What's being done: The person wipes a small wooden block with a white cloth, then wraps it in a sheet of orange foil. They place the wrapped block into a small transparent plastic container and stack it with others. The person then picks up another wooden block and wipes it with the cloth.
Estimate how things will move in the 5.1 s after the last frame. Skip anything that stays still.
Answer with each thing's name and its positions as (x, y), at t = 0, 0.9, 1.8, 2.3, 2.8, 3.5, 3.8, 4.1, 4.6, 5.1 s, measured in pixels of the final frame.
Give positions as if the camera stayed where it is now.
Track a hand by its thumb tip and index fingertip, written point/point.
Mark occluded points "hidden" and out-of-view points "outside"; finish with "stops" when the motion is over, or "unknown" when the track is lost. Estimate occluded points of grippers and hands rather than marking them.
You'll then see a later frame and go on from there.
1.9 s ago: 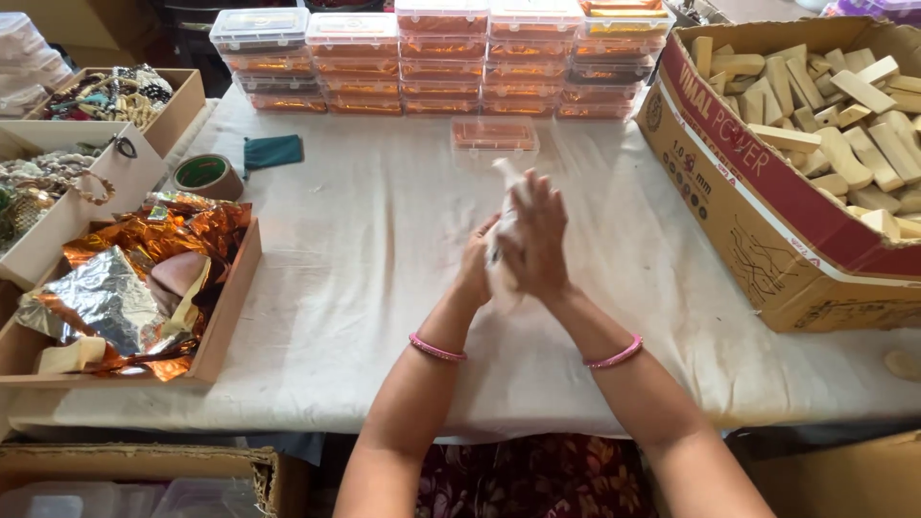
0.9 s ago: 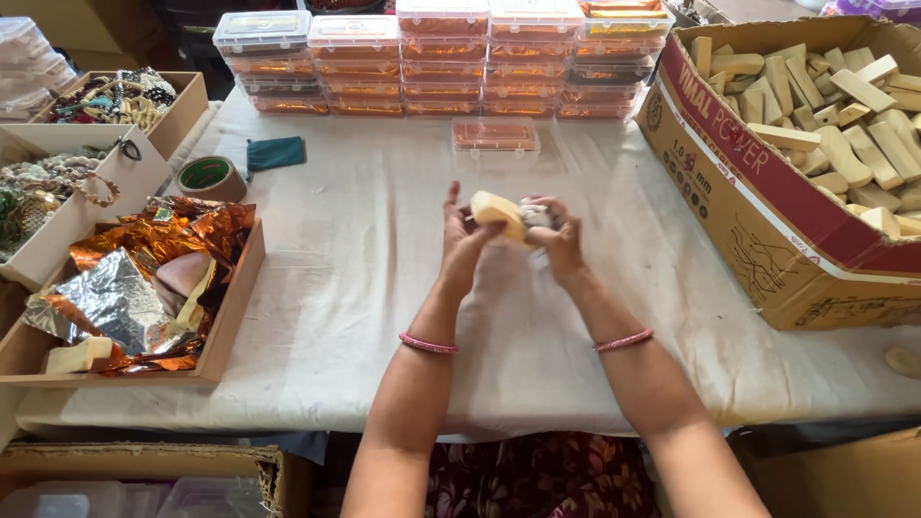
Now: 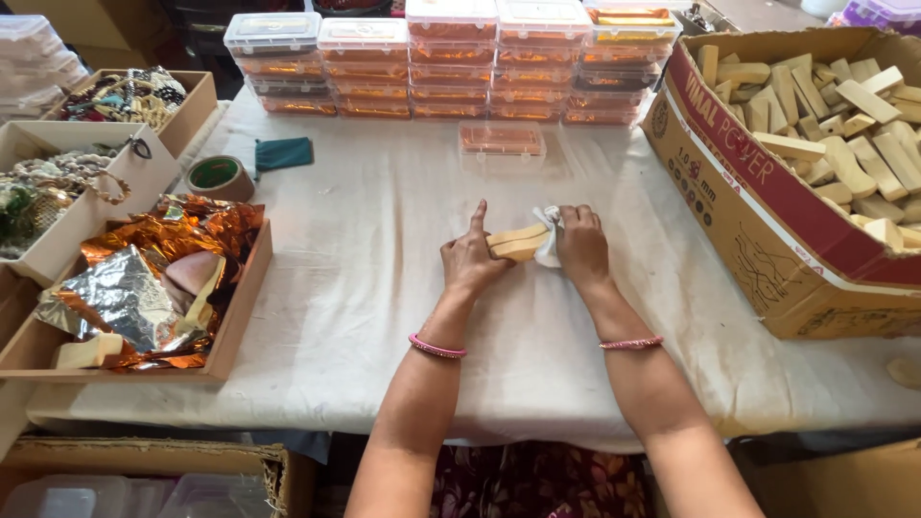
small pale wooden blocks: (517, 242) (512, 260) (529, 260) (526, 263) (566, 249) (567, 245) (566, 247) (564, 247) hidden hidden
white cloth: (548, 237) (539, 271) (648, 246) stops
orange and silver foil sheet: (115, 298) (115, 298) (146, 322) (100, 253) (511, 229) (502, 239) (523, 213) (557, 181) (588, 208) (580, 213)
left hand: (516, 263)/(479, 199) (512, 280)/(476, 218) (141, 272)/(97, 307) (53, 224)/(27, 223) (472, 211)/(487, 214) (456, 229)/(456, 222) (506, 247)/(494, 233) (527, 205)/(519, 203) (583, 212)/(523, 172) (560, 221)/(544, 214)
right hand: (560, 220)/(561, 211) (548, 271)/(542, 261) (547, 245)/(548, 241) (544, 252)/(545, 239) (553, 263)/(570, 236) (559, 263)/(581, 240) (558, 265)/(579, 241) (559, 266)/(581, 240) (558, 266)/(568, 255) (556, 264)/(585, 238)

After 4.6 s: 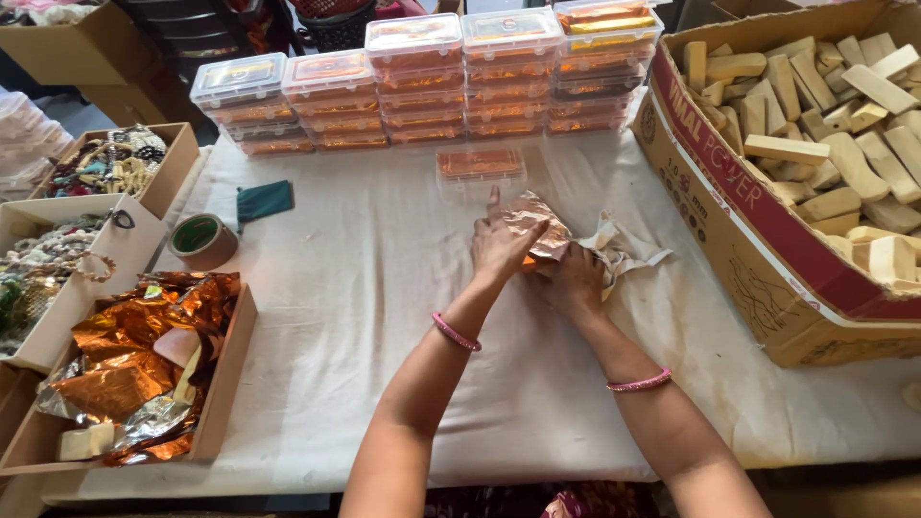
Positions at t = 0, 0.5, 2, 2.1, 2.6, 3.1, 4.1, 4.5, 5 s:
small pale wooden blocks: hidden hidden hidden hidden (538, 278) (546, 271) (546, 258) (546, 253) (566, 249)
orange and silver foil sheet: (537, 229) (534, 229) (526, 208) (529, 206) (478, 238) (512, 239) (516, 257) (477, 251) (488, 281)
left hand: (546, 224)/(484, 186) (529, 230)/(517, 222) (543, 243)/(551, 222) (542, 240)/(555, 216) (520, 266)/(505, 204) (516, 281)/(533, 245) (519, 278)/(509, 214) (457, 282)/(436, 235) (482, 331)/(455, 269)
right hand: (529, 277)/(539, 264) (526, 276)/(554, 247) (530, 275)/(542, 239) (555, 257)/(549, 233) (603, 245)/(544, 238) (540, 273)/(555, 245) (562, 265)/(536, 245) (542, 280)/(544, 268) (562, 274)/(580, 245)

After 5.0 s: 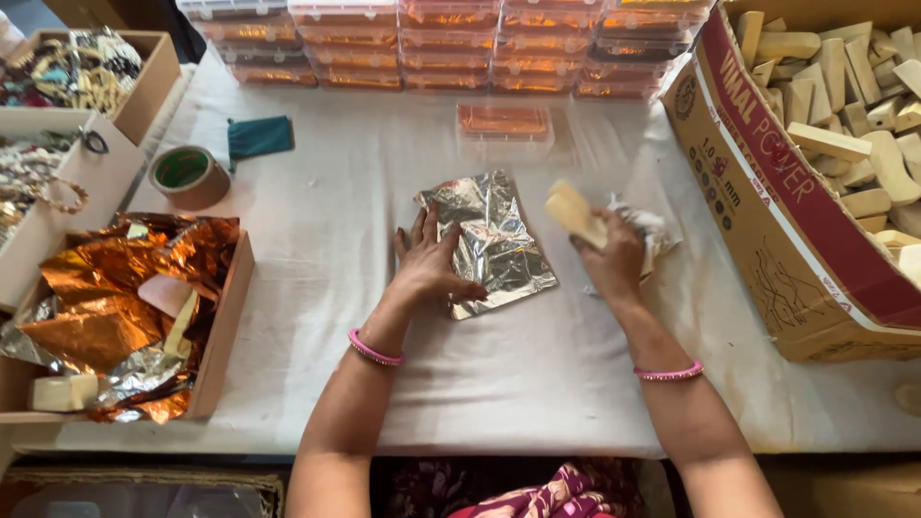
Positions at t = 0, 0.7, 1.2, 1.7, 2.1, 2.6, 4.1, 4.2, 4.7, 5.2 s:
small pale wooden blocks: (577, 216) (489, 264) (487, 252) (491, 257) (484, 244) (494, 257) (493, 255) (493, 256) (494, 246) (497, 244)
orange and silver foil sheet: (489, 242) (483, 225) stops
left hand: (481, 294)/(455, 226) (467, 228)/(429, 164) (431, 415)/(394, 368) (427, 271)/(419, 268) (486, 253)/(485, 223) (468, 261)/(461, 256) (459, 270)/(456, 259) (461, 270)/(458, 259) (470, 256)/(458, 254) (480, 254)/(466, 250)
right hand: (568, 242)/(590, 213) (506, 285)/(494, 242) (500, 273)/(499, 239) (499, 275)/(500, 247) (492, 308)/(489, 267) (514, 266)/(516, 241) (532, 270)/(536, 257) (530, 271)/(536, 258) (531, 251)/(532, 253) (547, 258)/(546, 249)

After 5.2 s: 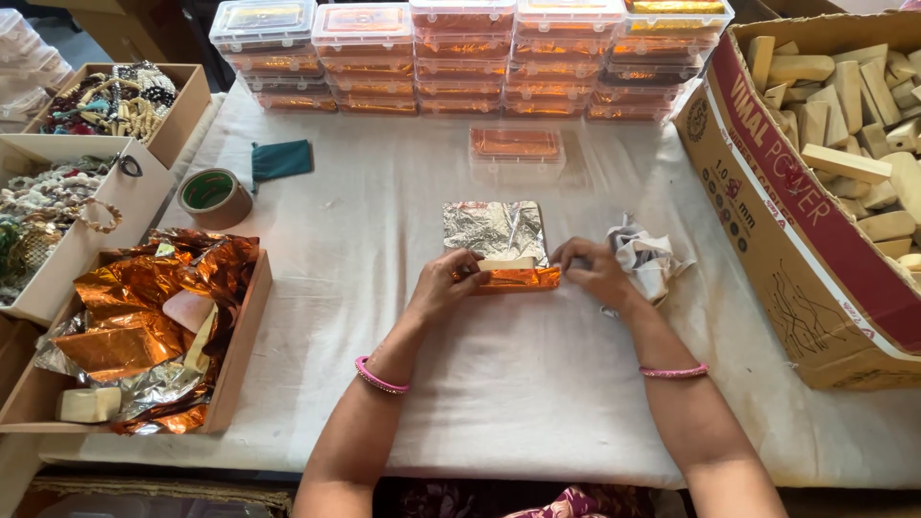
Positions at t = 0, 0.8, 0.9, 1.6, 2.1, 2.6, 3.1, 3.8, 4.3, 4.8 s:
left hand: (489, 275)/(476, 271) (489, 272)/(478, 267) (489, 271)/(479, 268) (487, 270)/(490, 262) (487, 255)/(486, 251) (487, 232)/(465, 230) (500, 265)/(495, 242) (500, 269)/(498, 244) stops
right hand: (557, 280)/(556, 270) (535, 270)/(538, 262) (530, 271)/(538, 271) (521, 283)/(519, 268) (512, 274)/(512, 256) (509, 251)/(518, 257) (530, 230)/(527, 224) (517, 280)/(524, 247) (513, 284)/(511, 251) (518, 285)/(517, 253)

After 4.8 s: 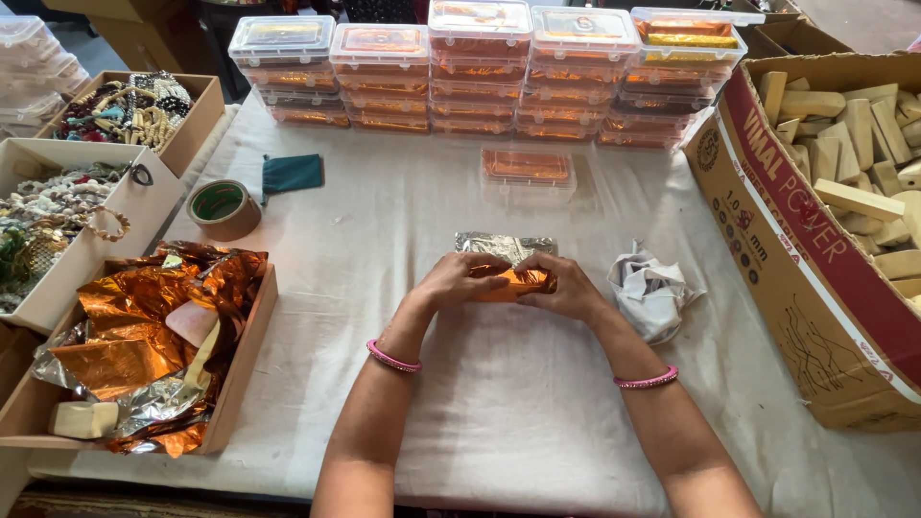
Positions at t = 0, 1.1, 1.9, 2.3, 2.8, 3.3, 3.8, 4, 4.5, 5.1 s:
orange and silver foil sheet: (505, 269) (508, 272) (505, 274) (506, 279) (499, 280) (499, 280) (504, 270) (510, 267) (510, 265) (535, 251)
small transparent plastic container: (527, 171) (527, 171) (527, 171) (527, 171) (527, 171) (527, 171) (527, 171) (527, 171) (527, 165) (524, 196)
left hand: (505, 283)/(504, 264) (488, 262)/(486, 253) (484, 263)/(484, 246) (486, 266)/(484, 258) (485, 265)/(485, 260) (492, 276)/(485, 267) (497, 288)/(489, 265) (491, 228)/(483, 228) (497, 181)/(493, 167) (486, 187)/(487, 159)
right hand: (520, 302)/(520, 271) (520, 299)/(518, 258) (521, 268)/(533, 253) (522, 272)/(524, 239) (524, 270)/(515, 265) (517, 295)/(520, 275) (524, 283)/(515, 263) (528, 281)/(518, 261) (519, 280)/(517, 259) (545, 268)/(540, 245)

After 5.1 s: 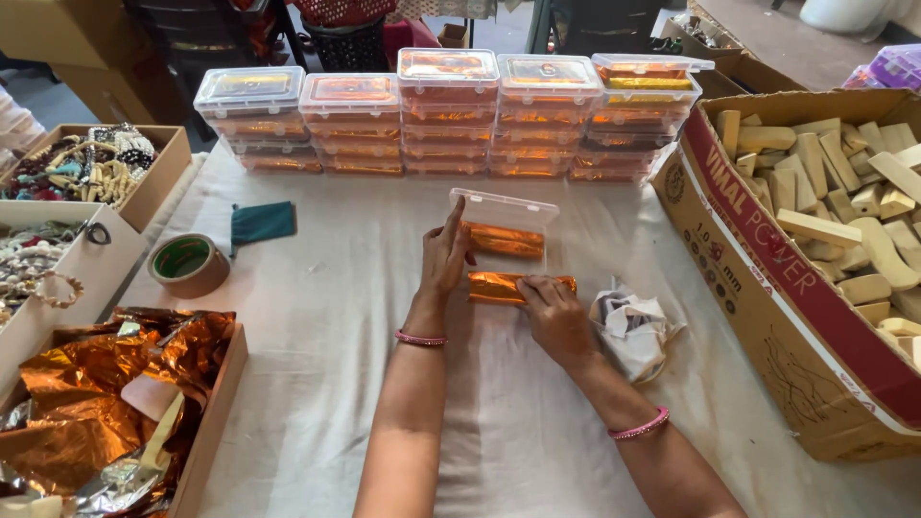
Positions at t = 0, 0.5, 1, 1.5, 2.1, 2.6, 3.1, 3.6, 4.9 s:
orange and silver foil sheet: (517, 288) (506, 250) (509, 264) (504, 266) (506, 268) (503, 266) (493, 275) (491, 254) (345, 75)
small transparent plastic container: (504, 235) (505, 245) (513, 258) (515, 262) (517, 261) (515, 262) (496, 275) (491, 255) (335, 76)
left hand: (466, 225)/(465, 197) (465, 246)/(462, 214) (491, 256)/(479, 244) (495, 273)/(485, 260) (491, 264)/(483, 254) (476, 255)/(474, 254) (432, 242)/(443, 240) (434, 288)/(422, 300) (438, 314)/(428, 316)
right hand: (527, 304)/(521, 282) (515, 265)/(515, 245) (516, 263)/(509, 257) (515, 277)/(510, 262) (514, 262)/(512, 255) (518, 258)/(523, 257) (504, 307)/(512, 271) (507, 278)/(500, 269) (330, 140)/(323, 124)

